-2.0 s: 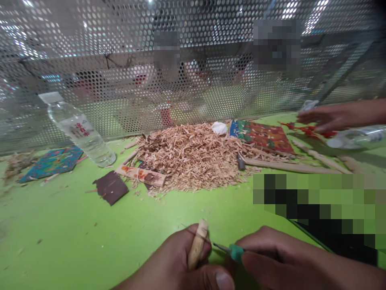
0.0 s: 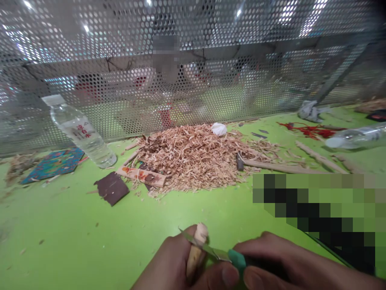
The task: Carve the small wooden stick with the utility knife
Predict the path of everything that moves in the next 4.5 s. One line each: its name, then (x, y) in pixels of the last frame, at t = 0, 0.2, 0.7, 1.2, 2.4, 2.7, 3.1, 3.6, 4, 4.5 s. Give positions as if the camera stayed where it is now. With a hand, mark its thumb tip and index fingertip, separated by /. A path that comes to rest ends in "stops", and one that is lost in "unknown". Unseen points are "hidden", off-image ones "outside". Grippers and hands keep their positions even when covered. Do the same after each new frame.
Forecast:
small wooden stick: (197, 251) (196, 249) (194, 244) (197, 225) (195, 232) stops
teal and black utility knife: (235, 259) (236, 259) (237, 257) hidden (228, 235) (228, 236) (228, 236) (227, 234) stops

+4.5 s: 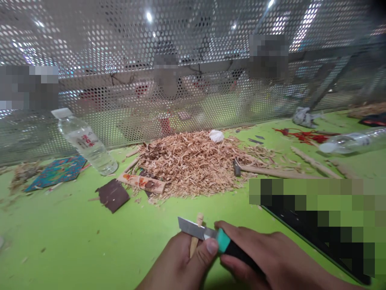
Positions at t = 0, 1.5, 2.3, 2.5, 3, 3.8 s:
small wooden stick: (195, 238) (198, 242) (189, 245) (193, 234) (194, 238) (195, 240)
teal and black utility knife: (224, 241) (229, 238) (229, 212) (228, 227) (226, 244) (225, 244)
left hand: (220, 233)/(225, 252) (224, 241)/(228, 234) (197, 208)/(201, 251) (214, 230)/(214, 242) (231, 250)/(219, 250) (229, 242)/(223, 249)
right hand: (225, 254)/(212, 232) (224, 248)/(219, 253) (224, 221)/(218, 225) (224, 236)/(209, 239) (223, 258)/(222, 274) (218, 253)/(210, 266)

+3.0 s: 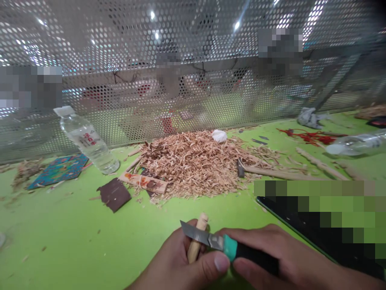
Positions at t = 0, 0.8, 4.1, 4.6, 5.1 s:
left hand: (237, 255)/(222, 254) (235, 246)/(227, 252) (233, 249)/(226, 244) (230, 253)/(225, 248) (227, 245)/(213, 257)
right hand: (227, 263)/(226, 278) (223, 257)/(213, 270) (227, 254)/(208, 260) (231, 258)/(204, 253) (228, 244)/(250, 286)

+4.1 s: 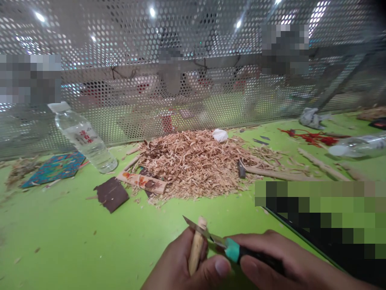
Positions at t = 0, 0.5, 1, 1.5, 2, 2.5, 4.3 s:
left hand: (235, 255)/(227, 247) (232, 259)/(225, 251) (228, 250)/(213, 260) (223, 241)/(220, 272) (225, 240)/(220, 277) (225, 239)/(221, 268) (221, 238)/(222, 263)
right hand: (229, 260)/(207, 264) (232, 264)/(204, 256) (231, 250)/outside (225, 240)/(227, 285) (224, 240)/(230, 280) (224, 232)/(223, 265) (223, 229)/(224, 272)

